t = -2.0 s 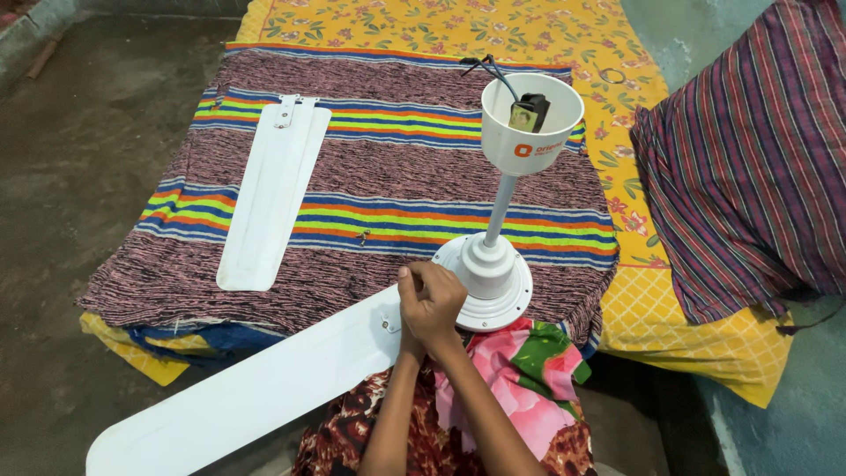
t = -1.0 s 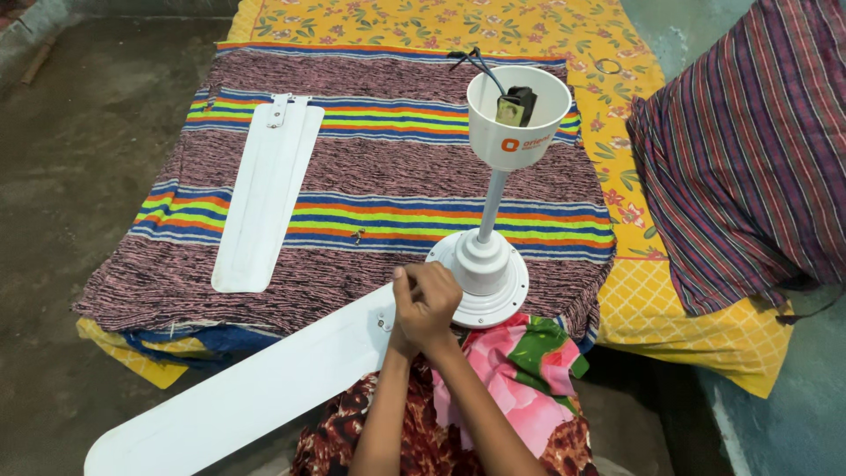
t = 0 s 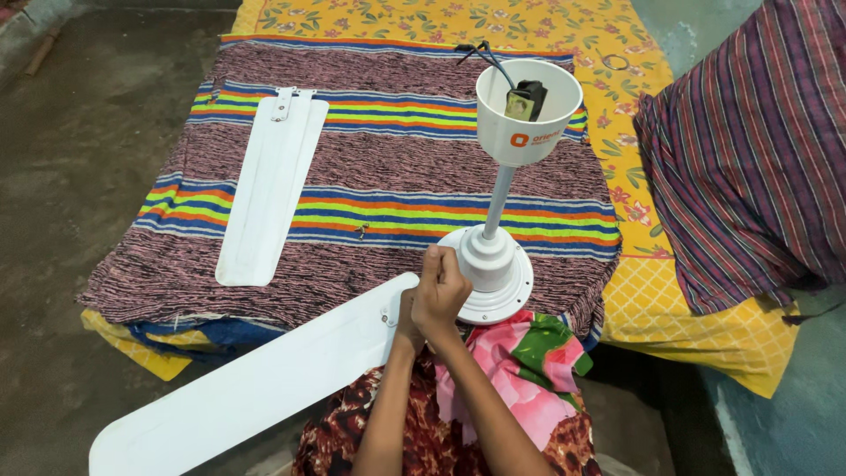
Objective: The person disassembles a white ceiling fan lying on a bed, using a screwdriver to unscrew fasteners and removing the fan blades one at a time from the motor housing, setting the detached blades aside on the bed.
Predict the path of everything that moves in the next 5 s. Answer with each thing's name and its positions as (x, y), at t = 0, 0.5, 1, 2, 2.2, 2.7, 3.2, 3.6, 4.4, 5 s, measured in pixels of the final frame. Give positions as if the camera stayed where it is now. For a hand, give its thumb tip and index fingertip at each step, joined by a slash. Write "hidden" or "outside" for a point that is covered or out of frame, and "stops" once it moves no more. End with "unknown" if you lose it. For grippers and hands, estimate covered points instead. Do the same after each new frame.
left hand: (440, 292)/(444, 297) (445, 297)/(450, 279) (452, 291)/(456, 279) (461, 277)/(458, 275) (455, 282)/(450, 277) (451, 292)/(449, 281) (454, 291)/(450, 281) (448, 291)/(453, 275) (450, 290)/(452, 288) (459, 297)/(459, 282)
right hand: (433, 247)/(429, 262) (443, 240)/(427, 267) (458, 229)/(438, 261) (432, 247)/(474, 238) (432, 247)/(459, 247) (455, 235)/(448, 270) (449, 230)/(453, 268) (442, 230)/(445, 262) (426, 243)/(440, 269) (450, 239)/(454, 276)

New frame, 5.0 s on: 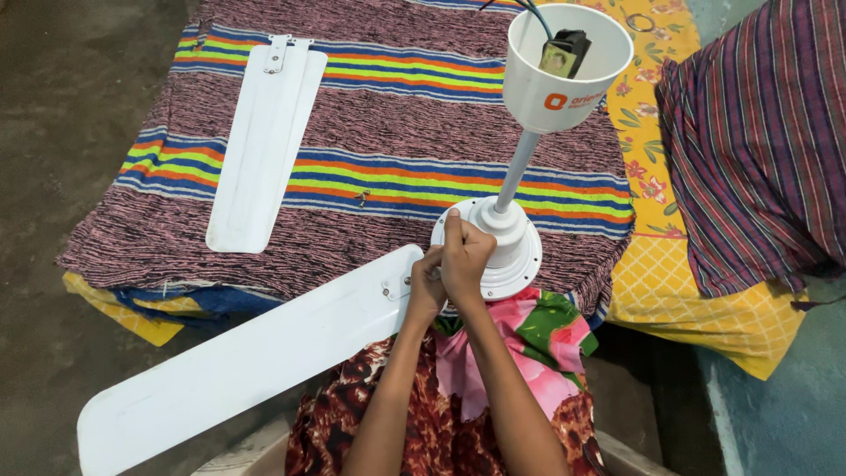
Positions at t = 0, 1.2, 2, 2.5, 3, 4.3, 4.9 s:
small black-handled screwdriver: hidden hidden (450, 240) hidden hidden hidden (456, 261)
left hand: (459, 271)/(460, 256) (455, 263)/(455, 253) (444, 257)/(445, 242) (457, 268)/(455, 250) (463, 272)/(453, 245) (460, 266)/(456, 254) (453, 267)/(454, 256)
right hand: (454, 212)/(456, 250) (434, 229)/(451, 256) (427, 217)/(440, 235) (435, 215)/(457, 249) (436, 215)/(454, 249) (432, 215)/(444, 249) (448, 215)/(461, 244)

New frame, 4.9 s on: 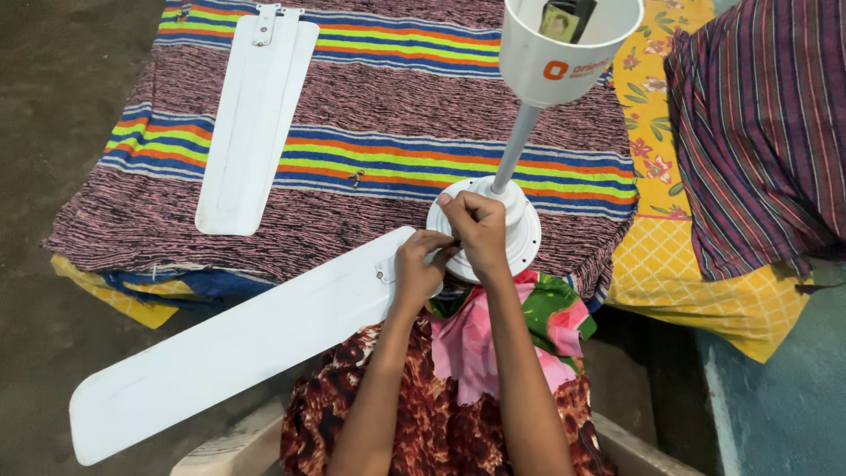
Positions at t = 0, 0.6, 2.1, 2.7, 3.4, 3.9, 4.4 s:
small black-handled screwdriver: (452, 245) (439, 249) (440, 225) (461, 222) (456, 223) (450, 224) (446, 221)
left hand: (450, 250)/(452, 239) (441, 250)/(446, 241) (446, 243)/(438, 232) (444, 250)/(436, 247) (441, 253)/(439, 244) (438, 253)/(442, 241) (439, 246)/(438, 235)
right hand: (445, 197)/(458, 227) (430, 199)/(447, 233) (417, 202)/(425, 234) (440, 199)/(444, 224) (439, 197)/(450, 233) (421, 211)/(439, 241) (422, 202)/(430, 223)

